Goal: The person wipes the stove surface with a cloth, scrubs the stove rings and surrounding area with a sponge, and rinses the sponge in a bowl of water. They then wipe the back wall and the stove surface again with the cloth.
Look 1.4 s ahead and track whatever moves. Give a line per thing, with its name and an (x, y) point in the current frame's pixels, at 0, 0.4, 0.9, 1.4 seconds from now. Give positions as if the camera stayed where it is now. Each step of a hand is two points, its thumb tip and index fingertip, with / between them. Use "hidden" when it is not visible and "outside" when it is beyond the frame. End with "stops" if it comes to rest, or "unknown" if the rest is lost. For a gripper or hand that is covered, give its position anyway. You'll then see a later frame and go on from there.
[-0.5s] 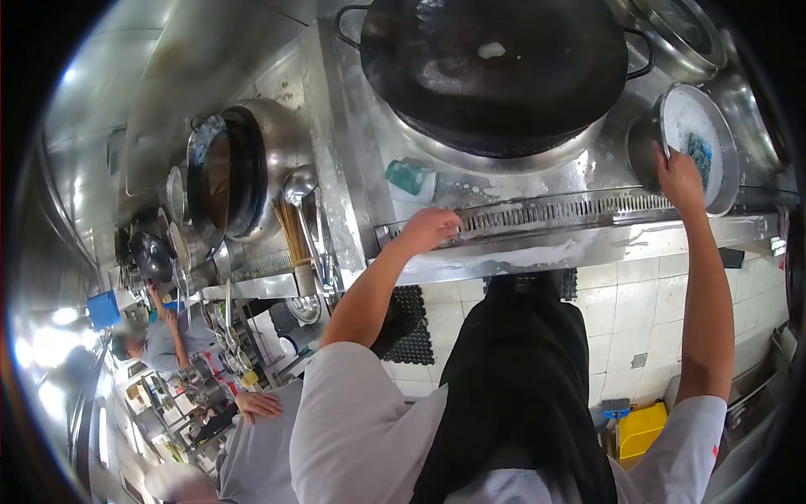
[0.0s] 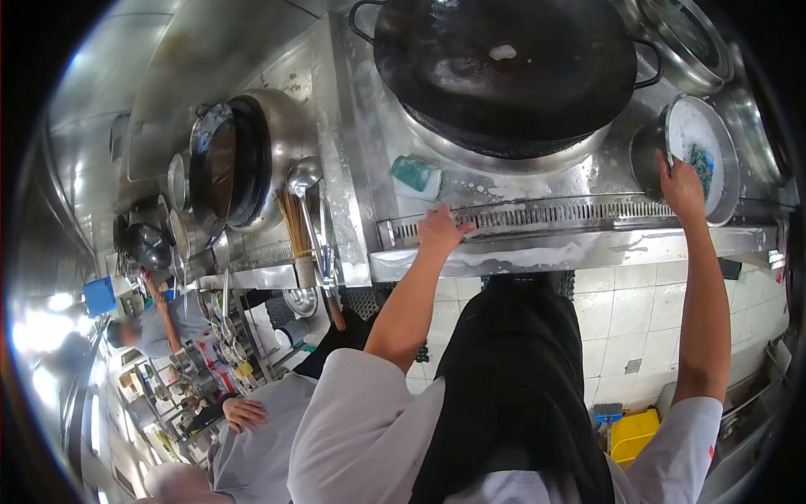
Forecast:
left hand: (469, 221)/(441, 209) (462, 230)/(449, 222) (446, 225)/(441, 222) (449, 236)/(450, 235)

